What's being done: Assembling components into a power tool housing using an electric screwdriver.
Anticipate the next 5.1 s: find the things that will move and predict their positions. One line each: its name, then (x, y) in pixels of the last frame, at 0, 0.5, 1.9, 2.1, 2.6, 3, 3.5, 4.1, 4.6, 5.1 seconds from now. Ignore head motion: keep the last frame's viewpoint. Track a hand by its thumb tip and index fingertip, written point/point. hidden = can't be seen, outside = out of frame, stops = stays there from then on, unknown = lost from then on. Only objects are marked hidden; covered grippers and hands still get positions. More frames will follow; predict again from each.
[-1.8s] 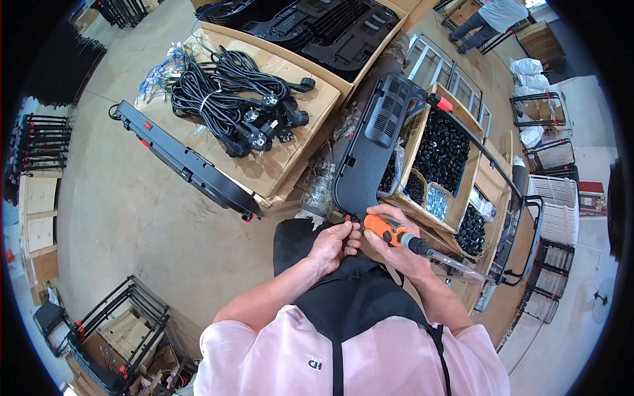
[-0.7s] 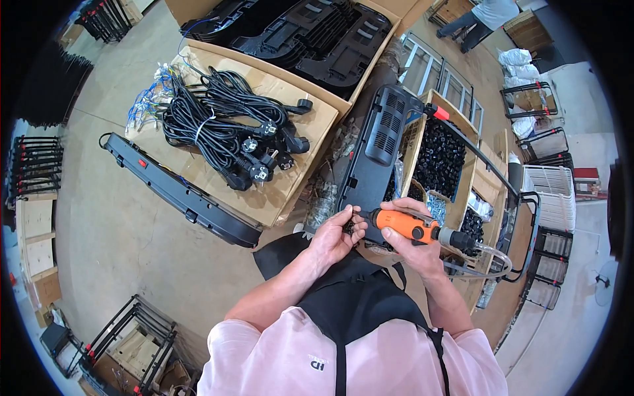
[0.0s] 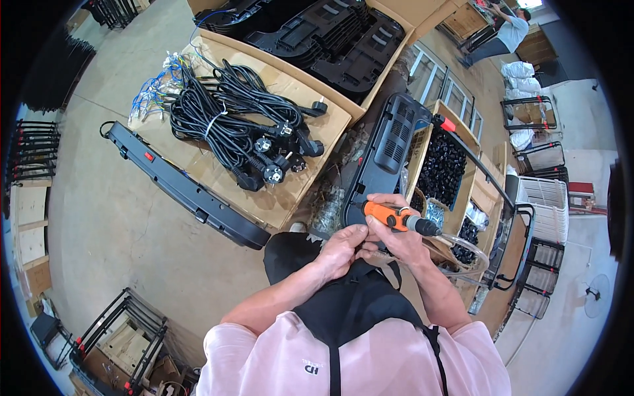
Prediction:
orange power screwdriver: (394, 217) (391, 211) (483, 129) (480, 119) (464, 112) (463, 109) (473, 112) (473, 107) (461, 95) (448, 90)
handful of small black screws: hidden hidden (434, 144) (438, 154) (432, 157) (428, 151) (421, 136) (416, 126) (425, 134) (422, 143)
left hand: (364, 227)/(374, 233) (356, 229)/(367, 230) (432, 130)/(440, 133) (437, 137)/(442, 140) (437, 141)/(440, 143) (432, 138)/(433, 139) (416, 118)/(423, 123) (411, 109)/(417, 109) (422, 119)/(430, 120) (422, 126)/(426, 132)
right hand: (371, 218)/(377, 198) (369, 216)/(372, 194) (473, 130)/(477, 117) (468, 117)/(471, 106) (451, 114)/(454, 103) (451, 112)/(453, 104) (458, 113)/(460, 99) (460, 108)/(460, 93) (448, 96)/(451, 83) (434, 95)/(436, 85)

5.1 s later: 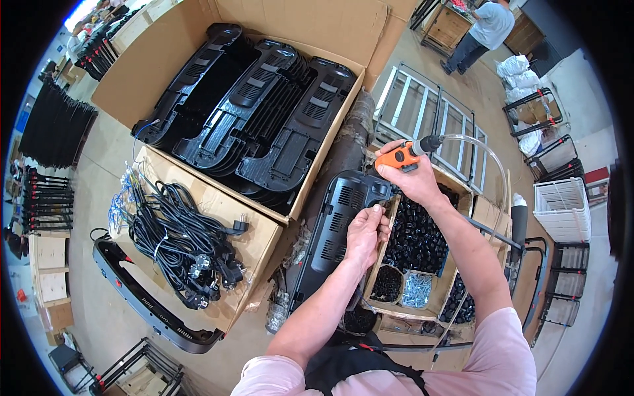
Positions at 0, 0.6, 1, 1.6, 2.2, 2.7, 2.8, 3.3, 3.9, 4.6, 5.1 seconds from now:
orange power screwdriver: (401, 156) (400, 157) (404, 182) (385, 185) (381, 189) (378, 192) (374, 188) (353, 179) (353, 175) (486, 315) (504, 320)
handful of small black screws: (378, 228) (365, 227) (357, 213) (350, 214) (346, 217) (351, 217) (358, 219) (371, 287) (342, 311) hidden hidden
left hand: (378, 207)/(384, 212) (360, 205)/(370, 207) (342, 194)/(353, 192) (337, 193)/(347, 192) (332, 197)/(342, 193) (335, 196)/(349, 191) (343, 202)/(361, 197) (368, 269)/(382, 269) (339, 295)/(351, 294) (375, 318)/(376, 321) (392, 307)/(385, 308)
right hand: (382, 170)/(385, 153) (384, 170)/(387, 146) (384, 195)/(387, 162) (369, 198)/(371, 165) (366, 200)/(372, 166) (362, 201)/(369, 167) (358, 197)/(365, 165) (343, 190)/(346, 173) (338, 187)/(342, 167) (461, 302)/(478, 277) (482, 312)/(493, 297)

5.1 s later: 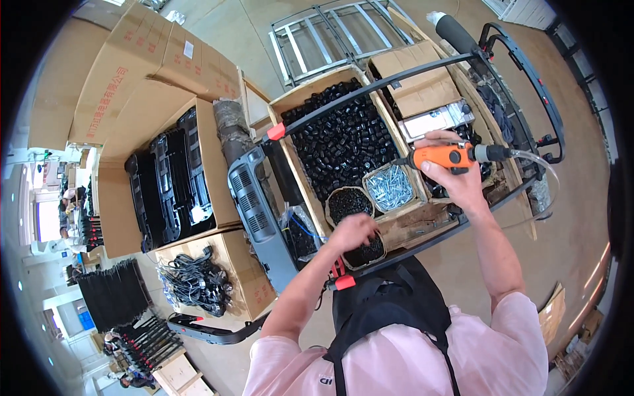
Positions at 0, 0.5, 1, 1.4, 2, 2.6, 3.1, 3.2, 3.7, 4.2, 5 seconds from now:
orange power screwdriver: (446, 156) (416, 148) (373, 142) (369, 149) stops
black plastic cap: hidden hidden (336, 222) (343, 235) (326, 240) (310, 253) (289, 264) (278, 267) (267, 262) hidden hidden
black plastic cap: hidden hidden (337, 234) (343, 247) (327, 253) hidden hidden hidden hidden (287, 254) (279, 244)
silver bolts: hidden hidden hidden (386, 176) (349, 210) (305, 247) hidden hidden hidden (278, 252) hidden
left hand: (369, 223)/(369, 226) (345, 170)/(342, 164) (328, 219)/(336, 215) (336, 234)/(345, 227) (320, 238)/(329, 233) (304, 255)/(313, 252) (286, 264)/(297, 262) (285, 270)/(298, 268) (297, 284)/(307, 277) (283, 260)/(289, 252) (276, 241)/(286, 239)
right hand: (422, 166)/(426, 137) (399, 166)/(401, 143) (369, 161)/(371, 157) (391, 183)/(388, 179) (352, 203)/(348, 208) (305, 248)/(304, 241) (289, 271)/(284, 262) (280, 270)/(275, 262) (274, 264)/(263, 259) (270, 244)/(263, 236) (279, 253)/(269, 244)

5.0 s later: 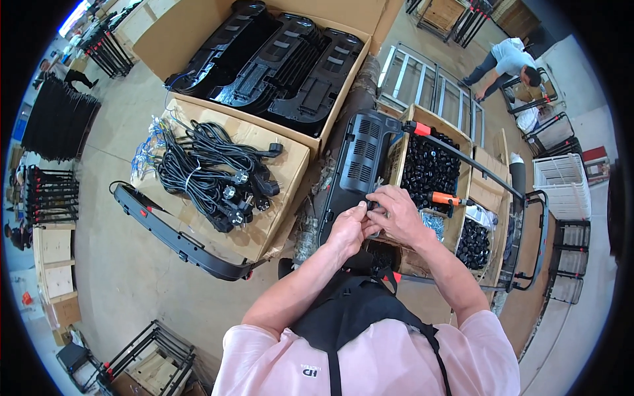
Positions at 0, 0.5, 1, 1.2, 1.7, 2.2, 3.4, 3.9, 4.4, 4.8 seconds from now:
orange power screwdriver: (444, 199) (444, 199) (444, 199) (444, 199) (444, 199) (444, 199) (444, 199) (442, 197) (433, 188) (464, 192)
black plastic cap: (371, 206) (353, 132) (352, 135) (351, 136) hidden hidden hidden hidden hidden hidden
few small black screws: hidden hidden hidden hidden hidden (395, 214) (398, 213) (409, 226) (402, 230) (394, 213)
left hand: (362, 201)/(374, 206) (360, 219)/(375, 224) (343, 243)/(353, 243) (346, 245)/(354, 245) (358, 244)/(365, 246) (396, 234)/(399, 238) (393, 203)/(403, 209) (407, 211)/(413, 218) (404, 216)/(407, 221) (395, 198)/(400, 199)
right hand: (374, 213)/(372, 199) (356, 141)/(355, 130) (352, 143)/(352, 132) (352, 145)/(351, 136) (369, 202)/(364, 195) (399, 221)/(396, 216) (411, 218)/(407, 212) (430, 196)/(435, 196) (418, 192)/(425, 182) (444, 192)/(453, 179)

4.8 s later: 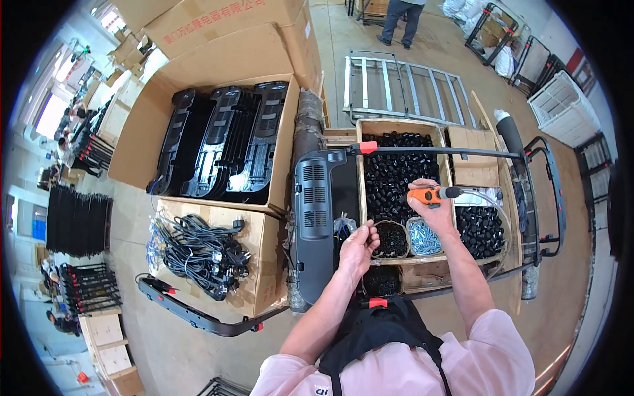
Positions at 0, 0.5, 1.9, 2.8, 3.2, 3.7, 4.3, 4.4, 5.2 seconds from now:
orange power screwdriver: (426, 195) (367, 203) (307, 166) (291, 156) (309, 194) (314, 192) (306, 180) (305, 178) (294, 178)
few small black screws: (369, 240) (339, 221) (336, 232) (328, 232) (314, 219) (314, 217) (337, 246) (337, 250) (334, 266)
left hand: (363, 225)/(371, 223) (326, 206)/(337, 205) (327, 218)/(338, 219) (322, 219)/(330, 214) (302, 209)/(312, 206) (302, 207)/(311, 203) (327, 230)/(339, 227) (330, 235)/(340, 232) (327, 251)/(339, 247)
right hand: (409, 201)/(415, 183) (358, 209)/(363, 183) (301, 174)/(304, 155) (289, 172)/(290, 156) (305, 203)/(306, 177) (310, 201)/(313, 175) (301, 187)/(303, 166) (301, 187)/(302, 166) (292, 189)/(293, 176)

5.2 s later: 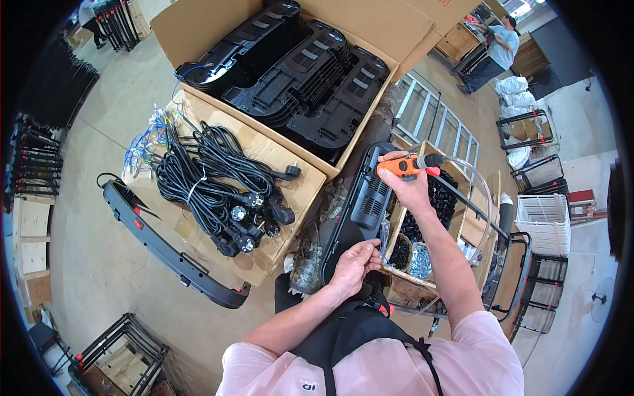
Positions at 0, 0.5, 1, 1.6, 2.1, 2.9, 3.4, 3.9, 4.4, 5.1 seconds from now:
orange power screwdriver: (401, 166) (422, 238) (420, 253) (394, 247) (395, 247) (398, 248) (393, 244) (394, 247) (380, 248) (389, 248)
few small black screws: (368, 259) (356, 246) (358, 250) (353, 285) hidden hidden hidden hidden hidden hidden
left hand: (368, 243)/(379, 244) (347, 230)/(361, 232) (351, 234)/(365, 235) (355, 268)/(363, 273) (352, 269)/(359, 272) (348, 256)/(359, 255) (350, 259)/(362, 259) (349, 259)/(362, 261) (350, 264)/(359, 265) (343, 261)/(353, 263)
right hand: (382, 172)/(387, 160) (404, 240)/(412, 214) (403, 257)/(412, 231) (374, 253)/(381, 228) unknown

